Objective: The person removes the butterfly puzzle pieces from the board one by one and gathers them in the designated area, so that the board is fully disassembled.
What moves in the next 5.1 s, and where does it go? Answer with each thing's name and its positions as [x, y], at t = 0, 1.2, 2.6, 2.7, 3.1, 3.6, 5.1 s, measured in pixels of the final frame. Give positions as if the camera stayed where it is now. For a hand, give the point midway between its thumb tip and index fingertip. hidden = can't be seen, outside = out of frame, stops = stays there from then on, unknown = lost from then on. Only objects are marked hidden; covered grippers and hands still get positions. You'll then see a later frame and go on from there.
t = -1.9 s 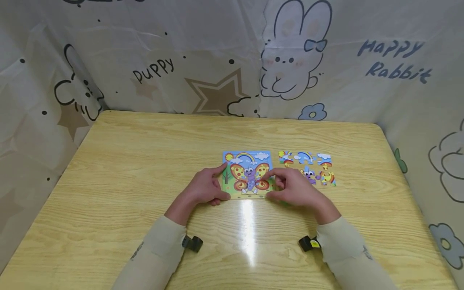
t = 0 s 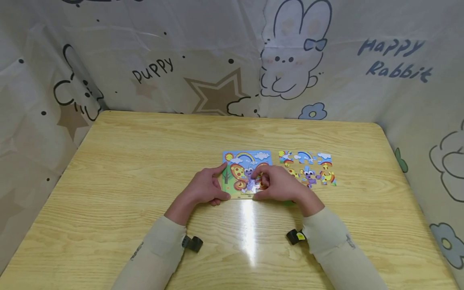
puzzle piece with purple lower butterfly body: [249, 188] [265, 189] [310, 198] stops
right hand: [252, 188] [269, 191] [310, 198] [312, 198] [314, 199] [311, 196] [264, 185]

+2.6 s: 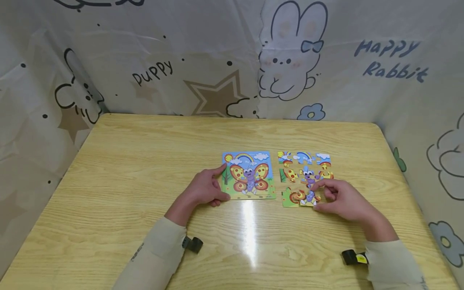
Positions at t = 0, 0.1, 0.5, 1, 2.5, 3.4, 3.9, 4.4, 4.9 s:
green corner puzzle piece with right butterfly wing: [265, 190] [265, 190] [265, 190] [265, 190] [265, 190] [264, 190] [265, 188] [282, 188] [301, 191]
right hand: [310, 198] [311, 198] [313, 199] [310, 196] [263, 186] [261, 186] [265, 186] [281, 189] [300, 192]

